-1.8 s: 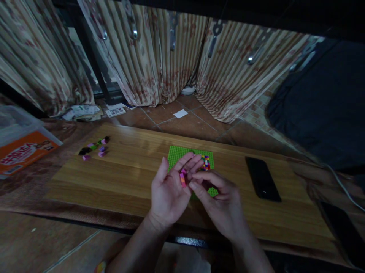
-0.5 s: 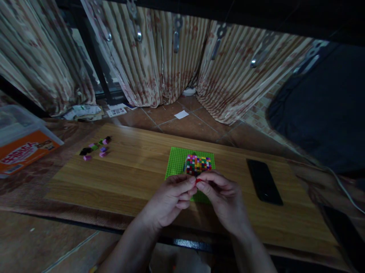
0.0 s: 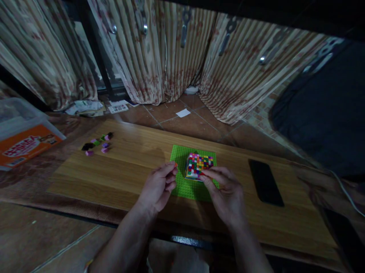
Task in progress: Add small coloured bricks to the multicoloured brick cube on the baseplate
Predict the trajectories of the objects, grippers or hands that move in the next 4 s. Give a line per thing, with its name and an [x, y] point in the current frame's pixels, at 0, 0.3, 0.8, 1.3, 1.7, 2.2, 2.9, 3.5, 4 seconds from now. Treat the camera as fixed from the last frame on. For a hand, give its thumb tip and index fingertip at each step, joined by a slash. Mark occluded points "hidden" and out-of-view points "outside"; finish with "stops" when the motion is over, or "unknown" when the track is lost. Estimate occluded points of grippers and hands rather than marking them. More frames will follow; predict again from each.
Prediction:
small red brick: [201, 174] [192, 173] stops
small pink brick: hidden hidden hidden hidden hidden hidden hidden [199, 177] [181, 171]
left hand: [178, 164]/[174, 169] [186, 168]/[181, 173] [191, 169]/[187, 176] [192, 170]/[186, 177] [190, 169]/[187, 177] [189, 169]/[187, 177] [183, 164]/[181, 170] [202, 171]/[201, 171] [182, 168]/[182, 167]
right hand: [203, 177]/[200, 173] [195, 177]/[192, 172] [195, 177]/[193, 171] [197, 178]/[194, 174] [196, 177]/[192, 175] [195, 177]/[192, 175] [203, 176]/[201, 170] [205, 175]/[203, 173] [200, 178]/[198, 175]

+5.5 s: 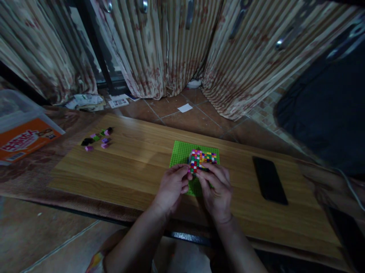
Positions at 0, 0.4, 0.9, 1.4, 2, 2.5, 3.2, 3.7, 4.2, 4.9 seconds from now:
small pink brick: [189, 175] [188, 165] [201, 174] stops
small purple brick: hidden hidden hidden hidden hidden hidden [187, 172] [228, 166] [203, 173] [204, 173]
left hand: [192, 168]/[190, 170] [189, 165]/[188, 165] [204, 169]/[202, 164] [190, 166]/[186, 169] [195, 167]/[189, 171] [195, 168]/[189, 171] [179, 155]/[197, 157] [183, 162]/[185, 162] [191, 168]/[188, 166] [189, 167]/[188, 167]
right hand: [200, 176]/[196, 174] [214, 173]/[212, 167] [201, 177]/[199, 174] [205, 176]/[203, 175] [202, 173]/[199, 173] [202, 175]/[199, 175] [196, 179]/[193, 169] [229, 168]/[225, 165] [206, 175]/[203, 173] [208, 178]/[206, 175]

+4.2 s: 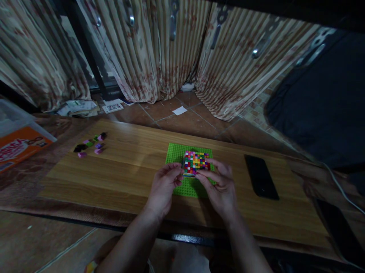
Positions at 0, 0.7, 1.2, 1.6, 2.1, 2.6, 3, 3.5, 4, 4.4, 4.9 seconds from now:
small purple brick: [197, 173] [198, 173] [196, 173] [197, 172] [196, 178] [193, 187] [196, 182] [202, 174] [195, 172] [196, 172] [201, 171]
left hand: [184, 168]/[181, 167] [183, 168]/[182, 168] [184, 168]/[182, 168] [185, 169]/[184, 170] [186, 171]/[185, 171] [186, 171]/[184, 170] [185, 168]/[183, 166] [189, 168]/[186, 164] [189, 169]/[187, 165] [191, 169]/[185, 163] [194, 169]/[183, 159]
right hand: [199, 175]/[197, 173] [202, 177]/[200, 175] [198, 173]/[198, 174] [199, 171]/[202, 173] [201, 172]/[204, 174] [215, 171]/[214, 174] [192, 187]/[189, 189] [206, 178]/[202, 174] [198, 175]/[195, 170] [199, 177]/[197, 173] [205, 176]/[202, 172]

